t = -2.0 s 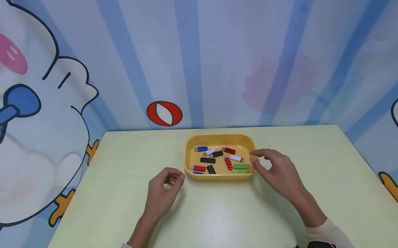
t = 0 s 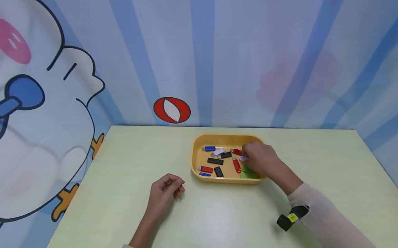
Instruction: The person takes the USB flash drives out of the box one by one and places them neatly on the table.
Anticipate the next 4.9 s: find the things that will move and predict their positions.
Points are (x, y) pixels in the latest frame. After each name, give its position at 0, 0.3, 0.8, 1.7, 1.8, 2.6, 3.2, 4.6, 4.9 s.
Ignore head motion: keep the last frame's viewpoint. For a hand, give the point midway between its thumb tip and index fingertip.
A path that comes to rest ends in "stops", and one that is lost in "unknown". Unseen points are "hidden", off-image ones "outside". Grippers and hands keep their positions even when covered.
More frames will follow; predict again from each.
white USB drive with red band: (243, 158) (242, 159) (241, 158) (226, 178) (224, 182) (216, 192) (209, 194) (210, 197) (207, 197)
right hand: (238, 157) (238, 157) (234, 157) (219, 176) (217, 178) (210, 188) (206, 190) (208, 194) (206, 194)

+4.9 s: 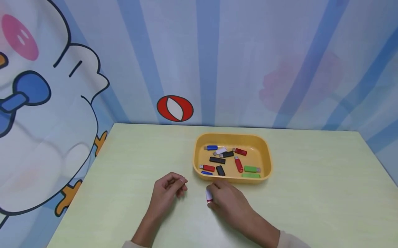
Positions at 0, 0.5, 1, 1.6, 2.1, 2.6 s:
right hand: (207, 193) (207, 193) (221, 171) (234, 158) (233, 161) (233, 163)

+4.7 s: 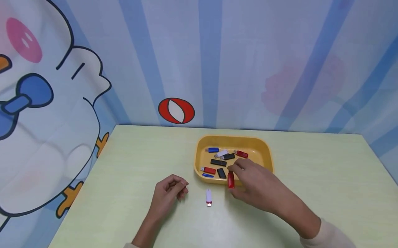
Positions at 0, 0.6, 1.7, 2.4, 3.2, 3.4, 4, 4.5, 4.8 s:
bright red rounded USB drive: (231, 180) (226, 194) (221, 200) stops
right hand: (227, 177) (222, 190) (217, 195) (217, 197) (217, 196) (217, 195) (220, 185) (227, 173) (232, 167)

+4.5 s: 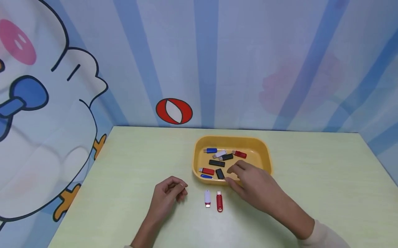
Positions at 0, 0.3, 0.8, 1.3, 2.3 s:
right hand: (225, 174) (230, 168) (233, 161) (234, 156) (235, 158)

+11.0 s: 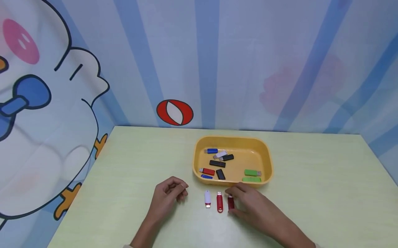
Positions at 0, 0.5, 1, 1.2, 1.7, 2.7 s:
right hand: (224, 198) (224, 196) (227, 187) (226, 182) (226, 166) (222, 150)

